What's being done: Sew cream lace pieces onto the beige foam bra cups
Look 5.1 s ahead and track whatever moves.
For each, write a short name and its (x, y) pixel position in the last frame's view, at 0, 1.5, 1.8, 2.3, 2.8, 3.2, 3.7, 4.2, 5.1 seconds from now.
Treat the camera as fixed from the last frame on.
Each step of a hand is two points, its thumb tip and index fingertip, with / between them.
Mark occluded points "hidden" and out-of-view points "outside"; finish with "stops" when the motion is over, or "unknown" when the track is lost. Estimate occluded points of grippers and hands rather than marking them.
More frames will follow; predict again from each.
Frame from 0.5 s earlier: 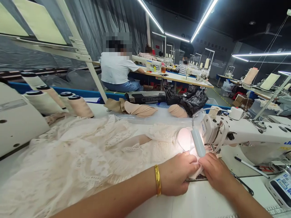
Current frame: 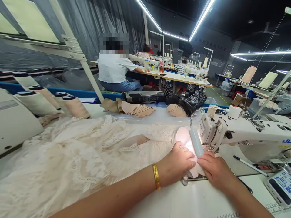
cream lace bra cup: (196, 165) (200, 165) (200, 165) (197, 162) (193, 152) (191, 148) (191, 150) (186, 152) outside
lace-covered beige bra cup: (181, 136) (181, 136) (181, 136) (181, 136) (181, 136) (182, 131) (185, 145) (178, 149) hidden
left hand: (183, 166)/(188, 169) (189, 162)/(188, 169) (188, 163)/(189, 168) (188, 175)/(189, 179) (190, 160)/(187, 166) (179, 140)/(185, 140) (188, 163)/(185, 169) (195, 161)/(197, 161) outside
right hand: (208, 163)/(198, 164) (209, 155)/(205, 155) (209, 156)/(205, 156) (207, 171)/(204, 177) (206, 164)/(197, 164) (205, 164)/(198, 162) (205, 164)/(198, 163) (205, 163)/(198, 162) outside

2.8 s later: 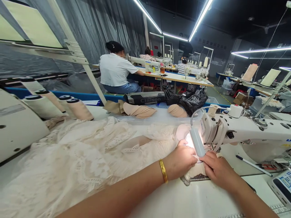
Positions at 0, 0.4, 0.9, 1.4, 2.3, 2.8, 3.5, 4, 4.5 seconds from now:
cream lace bra cup: (195, 151) (193, 148) (193, 150) (188, 152) outside hidden hidden hidden hidden
lace-covered beige bra cup: (182, 132) (182, 131) (186, 146) (179, 149) hidden hidden hidden hidden hidden
cream lace piece: hidden hidden hidden hidden hidden (137, 160) (143, 172) (171, 217) outside
black thread snips: (251, 189) (251, 189) (251, 189) (251, 189) (251, 189) (251, 189) (240, 181) (211, 200) (186, 208)
left hand: (192, 160)/(190, 166) (181, 140)/(187, 140) (190, 163)/(187, 169) (197, 161)/(199, 161) outside outside (152, 163)/(155, 160) outside/(187, 185) outside/(192, 203)
right hand: (208, 164)/(199, 164) (207, 163)/(200, 162) (208, 164)/(200, 162) (207, 163)/(200, 162) outside unknown

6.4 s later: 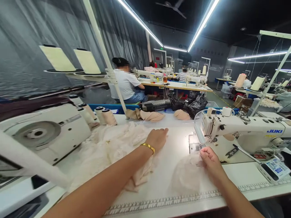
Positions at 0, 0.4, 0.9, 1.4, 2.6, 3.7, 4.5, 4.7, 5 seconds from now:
cream lace piece: (190, 174) (189, 176) (181, 191) (183, 186) (195, 155) (197, 152) (196, 147) (195, 145) (193, 148)
beige cup piece: (160, 137) (194, 158) (184, 185) (187, 178) (197, 158) (198, 156) (198, 150) (198, 148) (196, 150)
left hand: (169, 135)/(168, 136) (191, 154)/(194, 156) (193, 189)/(204, 158) (192, 172)/(184, 168) (194, 159)/(192, 164) (196, 158)/(196, 161) (198, 152)/(198, 153) (197, 152)/(196, 151) (188, 154)/(194, 153)
right hand: (201, 151)/(200, 155) (208, 150)/(203, 153) (195, 181)/(190, 176) (200, 159)/(193, 157) (206, 161)/(199, 164) (206, 158)/(200, 159) (207, 155)/(201, 156) (207, 155)/(201, 156) (201, 154)/(200, 155)

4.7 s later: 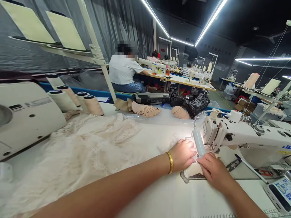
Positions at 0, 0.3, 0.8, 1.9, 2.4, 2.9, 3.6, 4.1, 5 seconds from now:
cream lace piece: (192, 151) (189, 156) (161, 178) (178, 205) (181, 204) (191, 209) (192, 181) (193, 182) (195, 177)
beige cup piece: (195, 154) (192, 157) (180, 173) (183, 212) (186, 209) (192, 212) (195, 173) stops
left hand: (193, 159)/(192, 158) (182, 160)/(190, 161) (150, 198)/(158, 179) (176, 187)/(181, 188) (180, 185)/(188, 187) outside (184, 184)/(185, 188) (184, 181)/(185, 185) (183, 169)/(185, 175)
right hand: (205, 165)/(197, 165) (198, 164)/(196, 164) (192, 176)/(195, 160) (192, 209)/(200, 177) (195, 205)/(200, 176) (198, 217)/(205, 177) (205, 164)/(199, 169) (207, 164)/(199, 165) (205, 174)/(196, 179)

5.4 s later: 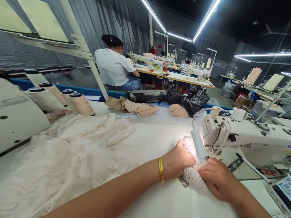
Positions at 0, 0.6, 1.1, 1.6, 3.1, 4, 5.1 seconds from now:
cream lace piece: (195, 174) (198, 168) (200, 166) (195, 165) (198, 164) (199, 165) (192, 143)
beige cup piece: (195, 171) (198, 167) (200, 165) (195, 165) (198, 164) (199, 165) (192, 142)
left hand: (183, 165)/(186, 170) (187, 160)/(187, 167) (188, 162)/(187, 167) (190, 184)/(194, 170) (185, 164)/(186, 169) (187, 164)/(188, 169) (191, 160)/(191, 162)
right hand: (205, 177)/(198, 184) (211, 166)/(204, 164) (211, 161)/(206, 161) (206, 168)/(198, 167) (212, 162)/(201, 156) (211, 158)/(208, 158) (206, 165)/(198, 163)

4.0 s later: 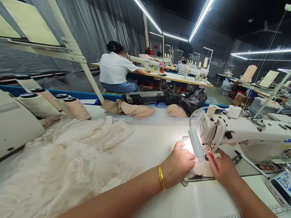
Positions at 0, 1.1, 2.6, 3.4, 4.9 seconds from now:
cream lace piece: (198, 163) (190, 142) (187, 146) stops
beige cup piece: (198, 163) (190, 141) (187, 146) stops
cream lace piece: hidden hidden (184, 215) outside (174, 177)
left hand: (186, 163)/(188, 169) (191, 159)/(191, 161) (171, 195)/(179, 178) (176, 183)/(172, 186) (162, 139)/(168, 127)
right hand: (210, 156)/(207, 157) (205, 163)/(198, 162) (194, 188)/(191, 177) (185, 188)/(190, 194) (180, 168)/(184, 175)

